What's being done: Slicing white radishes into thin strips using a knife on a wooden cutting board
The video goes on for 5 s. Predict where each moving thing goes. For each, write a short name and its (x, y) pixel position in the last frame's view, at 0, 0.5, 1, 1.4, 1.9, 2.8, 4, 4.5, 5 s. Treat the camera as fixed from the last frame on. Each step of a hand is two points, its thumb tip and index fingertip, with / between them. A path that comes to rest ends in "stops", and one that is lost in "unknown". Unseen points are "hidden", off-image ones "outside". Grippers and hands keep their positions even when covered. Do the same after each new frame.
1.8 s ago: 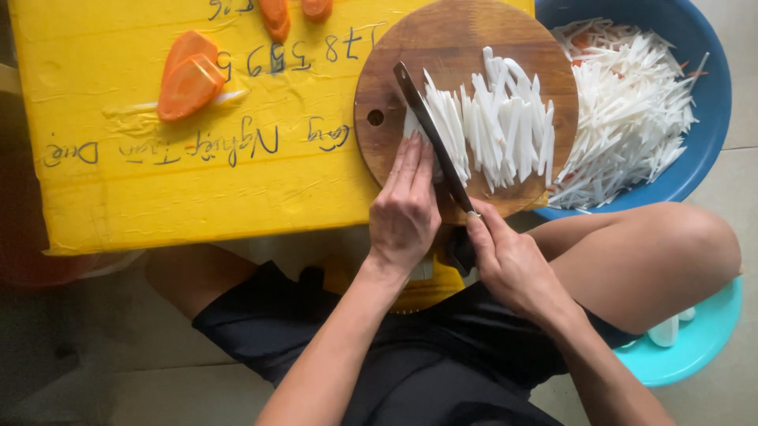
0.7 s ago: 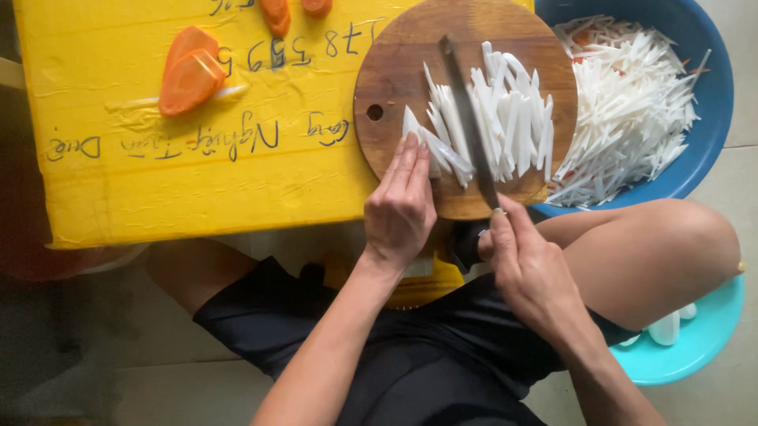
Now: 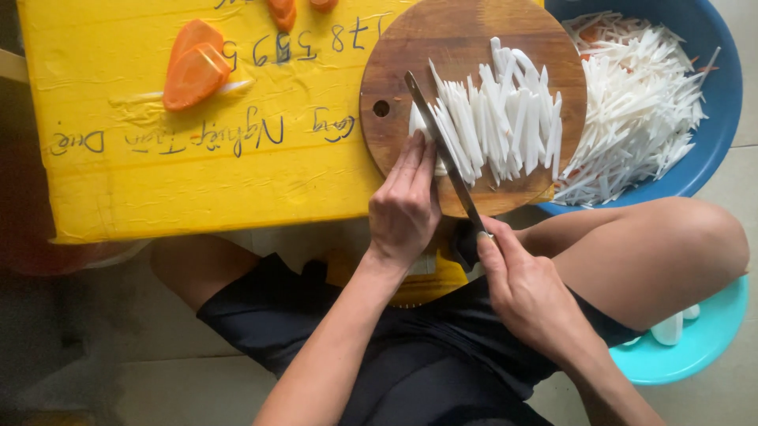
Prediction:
left hand: (423, 175)/(430, 141) (426, 172)/(433, 147) (427, 171)/(432, 144) (424, 173)/(431, 149) (417, 181)/(425, 146) (423, 176)/(428, 154) stops
right hand: (484, 245)/(479, 218) (481, 234)/(466, 205) (480, 247)/(466, 220) (483, 237)/(468, 208) (470, 241)/(466, 220) (472, 241)/(458, 213) (469, 246)/(457, 215) (473, 229)/(462, 203) (470, 252)/(457, 220)

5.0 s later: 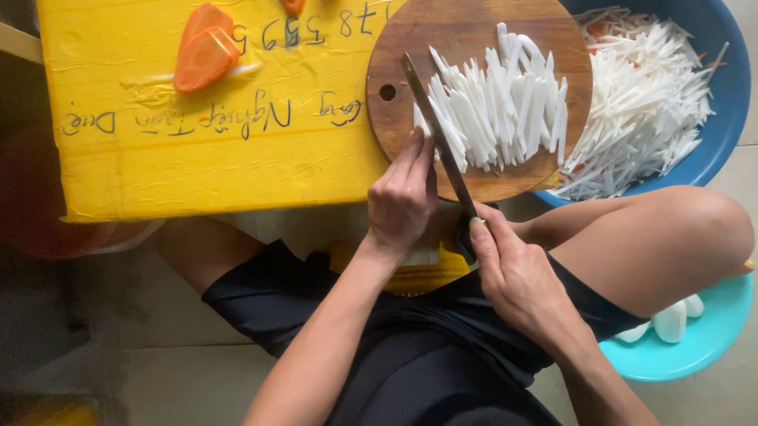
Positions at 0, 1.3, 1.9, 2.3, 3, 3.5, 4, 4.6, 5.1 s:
kitchen knife: (445, 153) (443, 145) (442, 155) (439, 142) (437, 147) (431, 142) (429, 145) stops
right hand: (477, 229)/(464, 199) (476, 220)/(465, 196) (473, 229)/(460, 202) (468, 219)/(459, 193) (461, 208)/(451, 184) (463, 220)/(451, 195) (455, 209)/(444, 185) (459, 223)/(450, 199) (460, 223)/(448, 197)

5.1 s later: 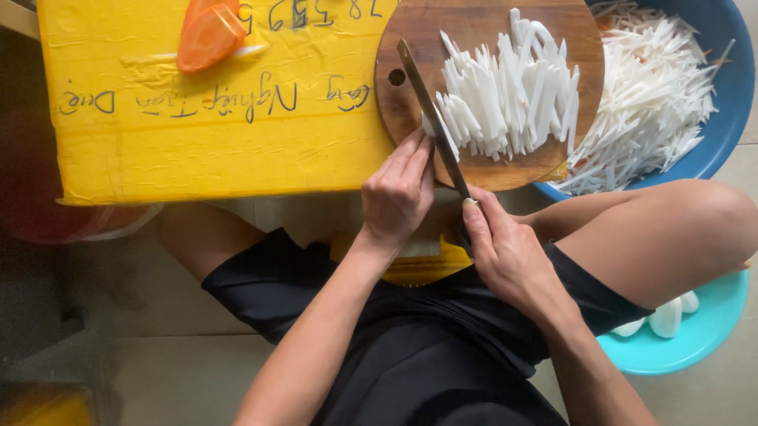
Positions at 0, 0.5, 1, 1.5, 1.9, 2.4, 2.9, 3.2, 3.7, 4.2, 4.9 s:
kitchen knife: (439, 136) (455, 130) (455, 132) (443, 142) (444, 143) (437, 132) (462, 149) (538, 119) outside outside outside
bunch of white radish strips: (508, 92) (508, 92) (508, 92) (508, 92) (508, 92) (508, 92) (516, 93) (569, 72) outside hidden hidden
left hand: (429, 152)/(434, 135) (425, 150)/(431, 136) (426, 151)/(431, 138) (426, 153)/(432, 137) (427, 151)/(433, 135) (422, 151)/(431, 135) (380, 138)/(380, 115) (383, 139)/(383, 118) (547, 108)/(529, 30) outside outside
right hand: (469, 210)/(457, 185) (482, 206)/(471, 181) (481, 213)/(471, 184) (473, 217)/(462, 190) (472, 216)/(459, 189) (464, 197)/(452, 175) (490, 210)/(473, 193) (555, 179)/(541, 167) outside outside outside

